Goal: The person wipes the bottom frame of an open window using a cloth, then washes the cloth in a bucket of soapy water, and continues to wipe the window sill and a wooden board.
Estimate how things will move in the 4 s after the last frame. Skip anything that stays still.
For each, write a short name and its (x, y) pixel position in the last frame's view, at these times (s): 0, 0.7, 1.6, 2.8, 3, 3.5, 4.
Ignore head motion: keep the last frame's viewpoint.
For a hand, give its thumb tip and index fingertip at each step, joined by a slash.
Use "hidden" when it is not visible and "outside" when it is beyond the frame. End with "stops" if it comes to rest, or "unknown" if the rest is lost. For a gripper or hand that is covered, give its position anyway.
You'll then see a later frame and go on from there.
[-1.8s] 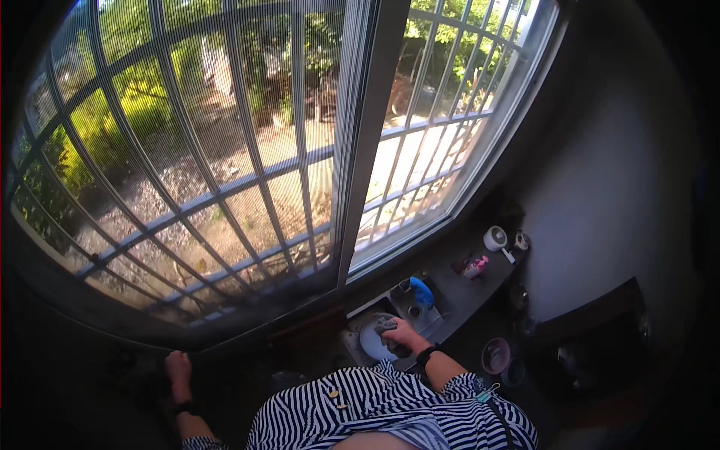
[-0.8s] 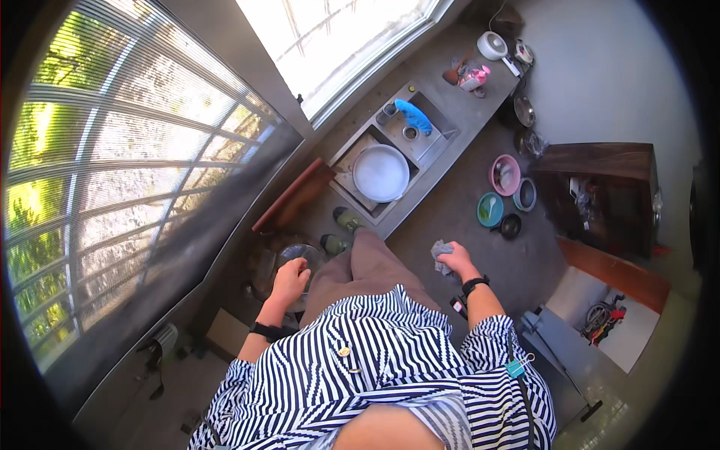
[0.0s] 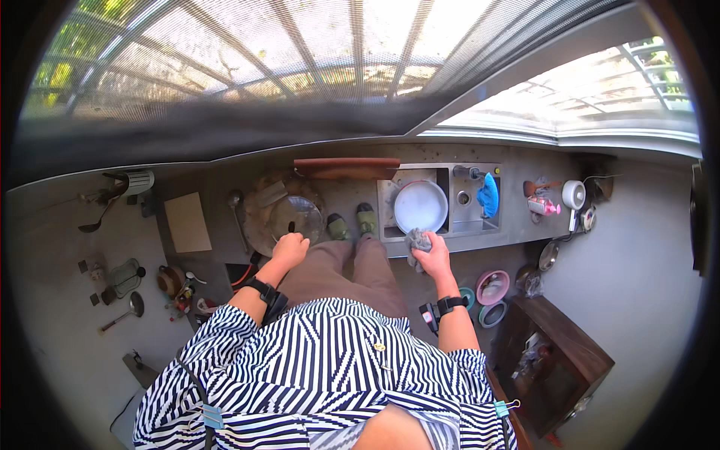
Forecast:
gray cleaning cloth: (417, 244) (434, 291) (464, 302) (514, 174) (522, 166) (515, 148) (489, 143)
left hand: (306, 242)/(301, 244) (402, 149)/(400, 136) (401, 148)/(401, 133) (438, 142)/(442, 132) (434, 131)/(436, 120) (412, 124)/(416, 114) (434, 153)/(440, 147)
right hand: (415, 250)/(424, 234) (432, 294)/(441, 284) (462, 307)/(470, 299) (513, 173)/(517, 171) (524, 161)/(528, 161) (512, 155)/(520, 148) (479, 154)/(487, 144)

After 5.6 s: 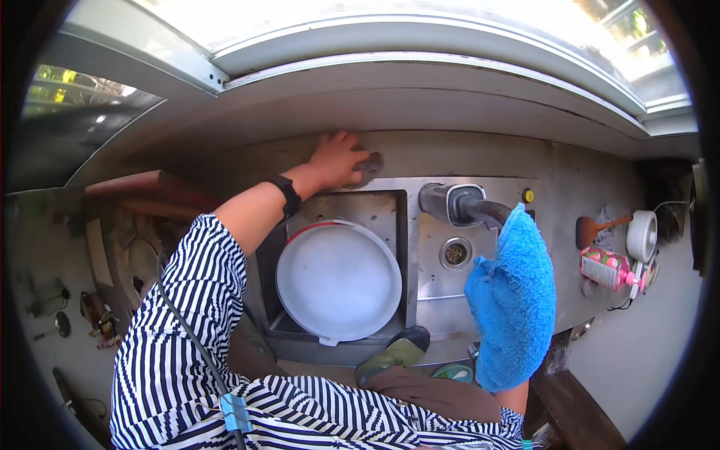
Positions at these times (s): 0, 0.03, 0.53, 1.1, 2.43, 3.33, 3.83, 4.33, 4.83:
gray cleaning cloth: (366, 166) (360, 165) (314, 203) (292, 162) (336, 258) (342, 272) (350, 267) (357, 281) (349, 279)
left hand: (359, 175)/(365, 160) (352, 176)/(357, 160) (316, 191)/(309, 183) (303, 157)/(294, 149) (319, 255)/(318, 258) (332, 274)/(342, 272) (327, 258)/(334, 259) (337, 257)/(343, 253) (351, 250)/(355, 248)
right hand: (510, 275)/(507, 268) (509, 276)/(507, 269) (472, 300)/(473, 293) (368, 325)/(365, 316) (352, 251)/(349, 245) (338, 297)/(339, 286) (345, 282)/(348, 279) (337, 329)/(345, 324) (346, 284)/(353, 286)

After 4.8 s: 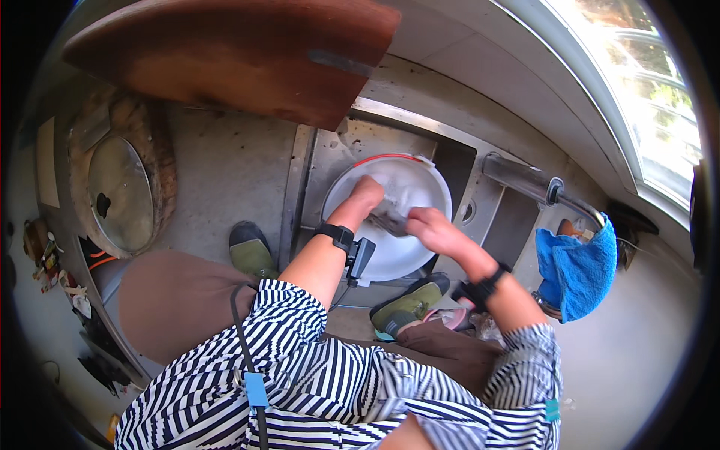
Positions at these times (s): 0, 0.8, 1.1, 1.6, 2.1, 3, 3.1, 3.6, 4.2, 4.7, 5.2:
gray cleaning cloth: (389, 217) (394, 199) (465, 236) (384, 202) (404, 196) (398, 221) (390, 221) (416, 216) (393, 212) (368, 184) (371, 194)
left hand: (384, 186)/(384, 185) (381, 201)/(394, 180) (414, 237)/(420, 220) (366, 225)/(372, 214) (408, 216)/(419, 186) (422, 247)/(423, 225) (418, 240)/(425, 219) (413, 243)/(415, 190) (400, 221)/(403, 203) (377, 195)/(378, 175) (380, 202)/(378, 185)
right hand: (411, 224)/(409, 227) (398, 201)/(397, 205) (503, 215)/(492, 217) (431, 225)/(433, 197) (413, 247)/(422, 202) (379, 226)/(399, 182) (372, 227)/(371, 194) (413, 236)/(429, 195) (435, 201)/(432, 193) (383, 232)/(376, 206) (384, 214)/(377, 196)

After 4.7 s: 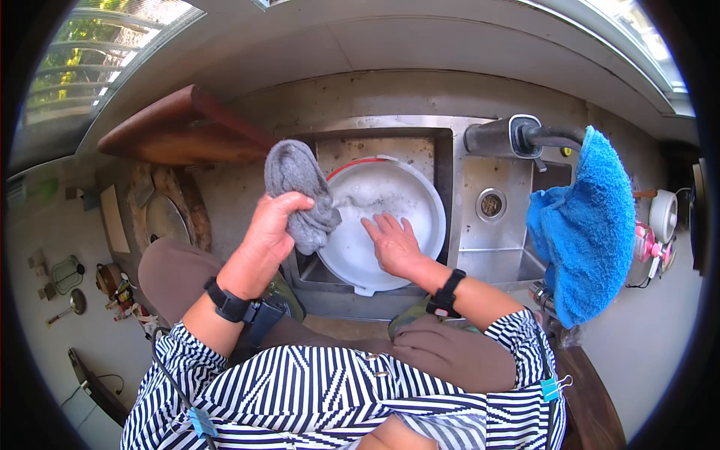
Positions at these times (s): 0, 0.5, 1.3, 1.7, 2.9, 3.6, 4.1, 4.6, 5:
gray cleaning cloth: (302, 193) (329, 203) (374, 219) (379, 224) (420, 231) (505, 244) (612, 120) (550, 67) (586, 93)
left hand: (310, 201)/(313, 184) (336, 208)/(338, 194) (337, 177)/(363, 165) (379, 181)/(377, 175) (413, 214)/(400, 194) (488, 239)/(498, 228) outside outside (321, 0)/outside
right hand: (385, 241)/(371, 217) (370, 222)/(368, 207) (379, 224)/(354, 229) (371, 229)/(365, 239) (440, 235)/(436, 228) (505, 242)/(508, 217) (618, 121)/(626, 124) (538, 75)/(562, 70) (589, 104)/(605, 103)

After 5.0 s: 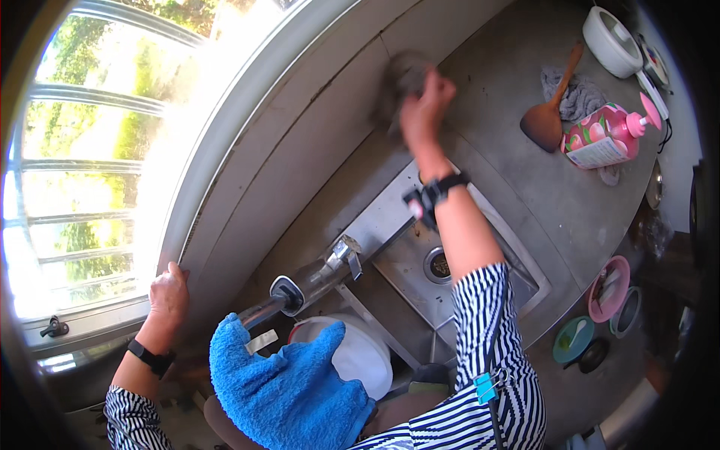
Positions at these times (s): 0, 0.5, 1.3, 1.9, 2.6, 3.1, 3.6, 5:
gray cleaning cloth: (401, 90) (343, 172) (431, 10) (331, 68) (440, 51) (483, 4) (387, 111) (388, 156)
left hand: (185, 273)/(174, 275) (187, 265)/(177, 267) (192, 269)/(181, 270) (188, 269)/(178, 271) (185, 269)/(174, 271) (187, 274)/(178, 278) (189, 265)/(179, 268) (196, 264)/(185, 269)
right hand: (417, 94)/(425, 68) (350, 162)/(340, 143) (417, 43)/(433, 18) (345, 76)/(324, 63) (418, 63)/(414, 35) (465, 28)/(483, 11) (386, 124)/(372, 106) (401, 149)/(397, 125)

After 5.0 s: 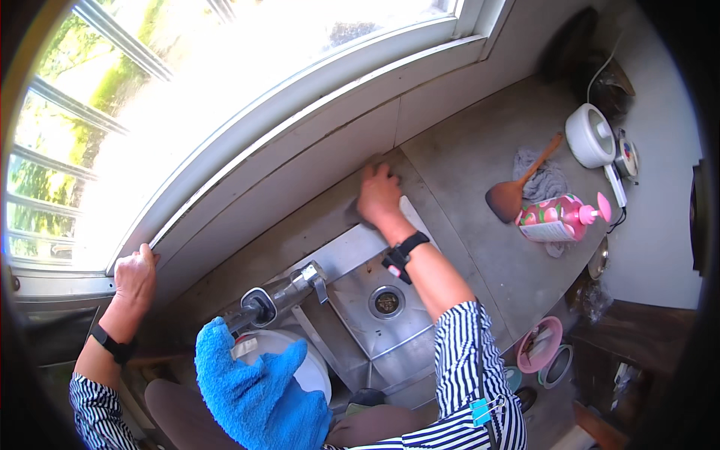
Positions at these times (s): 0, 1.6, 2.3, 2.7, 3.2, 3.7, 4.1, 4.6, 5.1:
gray cleaning cloth: (366, 200) (317, 247) (304, 247) (281, 232) (234, 272) (290, 241) (232, 279) (213, 304) (149, 340)
left hand: (156, 256)/(144, 258) (167, 244)/(156, 248) (161, 248)/(152, 252) (169, 246)/(157, 251) (215, 286)/(212, 268) (303, 261)/(306, 248) (245, 288)/(242, 275) (200, 292)/(189, 287) (175, 371)/(176, 368)
right hand: (370, 192)/(372, 170) (363, 239)/(354, 231) (352, 219)/(349, 203) (332, 225)/(330, 204) (413, 237)/(413, 232) (393, 388)/(391, 388) (369, 397)/(371, 395) (349, 397)/(357, 397) (254, 408)/(252, 401)

